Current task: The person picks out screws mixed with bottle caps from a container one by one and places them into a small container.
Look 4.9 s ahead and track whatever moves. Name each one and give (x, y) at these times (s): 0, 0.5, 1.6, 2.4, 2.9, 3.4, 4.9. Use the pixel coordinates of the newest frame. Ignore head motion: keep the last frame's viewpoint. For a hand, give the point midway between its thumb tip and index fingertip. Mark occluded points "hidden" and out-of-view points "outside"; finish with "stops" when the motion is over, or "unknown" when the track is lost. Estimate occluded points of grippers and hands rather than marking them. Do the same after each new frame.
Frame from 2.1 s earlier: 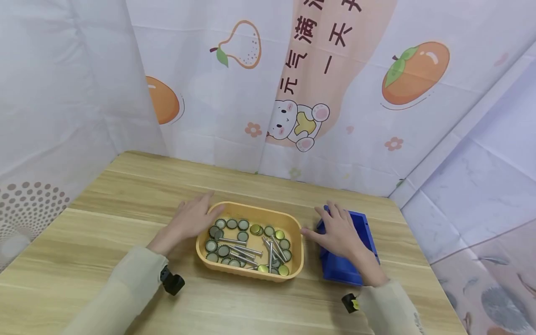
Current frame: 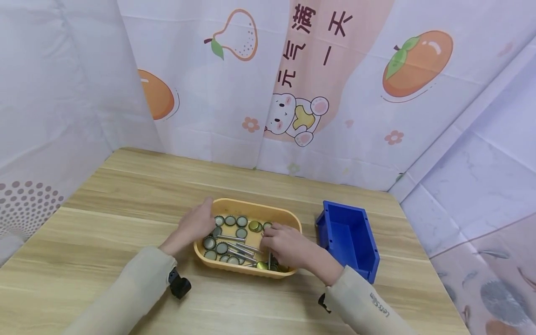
long silver screw: (270, 258) (267, 255) (302, 206) (338, 196) (345, 207) (335, 240) hidden
right hand: (270, 251) (271, 253) (308, 211) (345, 204) (354, 214) (351, 215) (270, 232)

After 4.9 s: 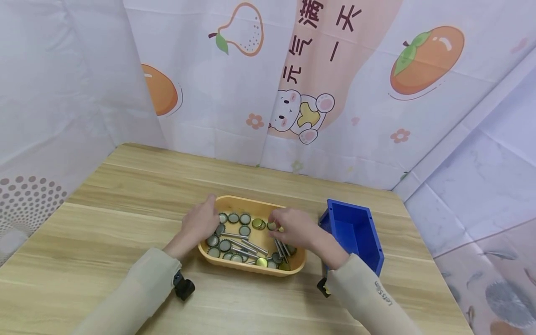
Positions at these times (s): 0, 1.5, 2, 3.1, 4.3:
long silver screw: (255, 247) (257, 241) (266, 227) (314, 186) (351, 229)
right hand: (273, 231) (265, 248) (273, 232) (322, 196) (351, 212)

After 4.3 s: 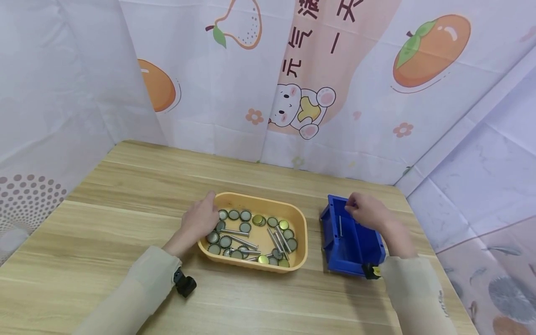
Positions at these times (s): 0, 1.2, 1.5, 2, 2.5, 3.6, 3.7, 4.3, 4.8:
long silver screw: (245, 242) (245, 242) (245, 242) (245, 242) (249, 238) (251, 233) (252, 232) (267, 209) (290, 190)
right hand: (352, 209) (280, 209) (264, 223) (254, 243) (262, 245) (259, 240) (259, 240) (274, 219) (299, 200)

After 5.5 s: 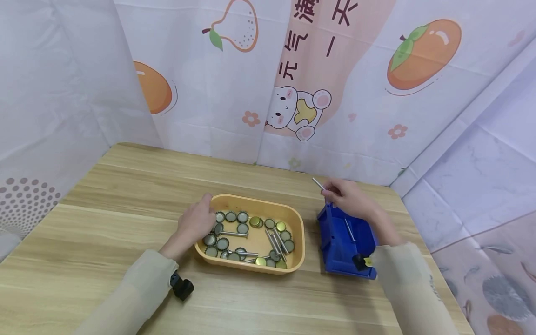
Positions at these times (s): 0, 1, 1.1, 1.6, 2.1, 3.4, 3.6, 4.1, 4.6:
long silver screw: (320, 185) (338, 227) stops
long silver screw: (234, 234) (234, 234) (234, 234) (234, 234) (234, 234) (238, 236) (239, 235) (243, 231) (250, 222)
right hand: (329, 195) (349, 207) (344, 203) (290, 195) (257, 211) (249, 242) (253, 242) (253, 239) (257, 230)

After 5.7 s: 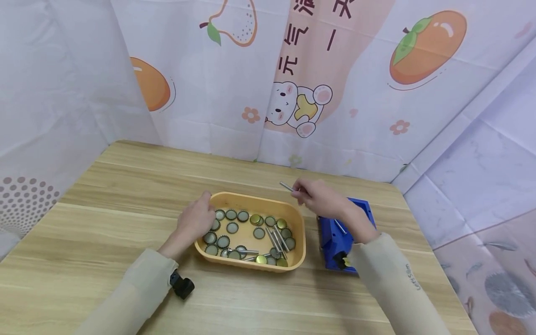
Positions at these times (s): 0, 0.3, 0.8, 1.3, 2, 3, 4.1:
long silver screw: (289, 188) (301, 183) (336, 186) (348, 202) (345, 229) stops
right hand: (298, 196) (311, 191) (343, 196) (360, 213) (314, 199) (254, 247) (255, 250)

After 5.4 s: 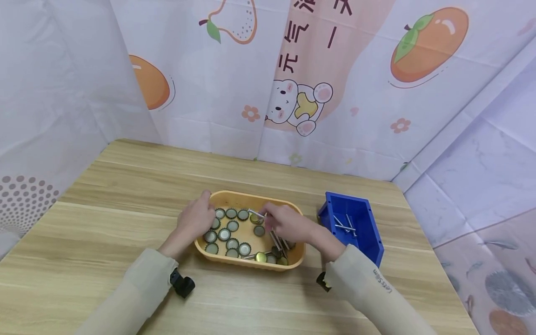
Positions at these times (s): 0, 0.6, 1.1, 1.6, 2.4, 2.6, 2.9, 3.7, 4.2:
long silver screw: (258, 215) (281, 189) (303, 179) (334, 185) (343, 221) stops
right hand: (267, 220) (289, 198) (312, 186) (343, 193) (348, 199) (331, 195) (310, 194) (280, 235) (278, 242)

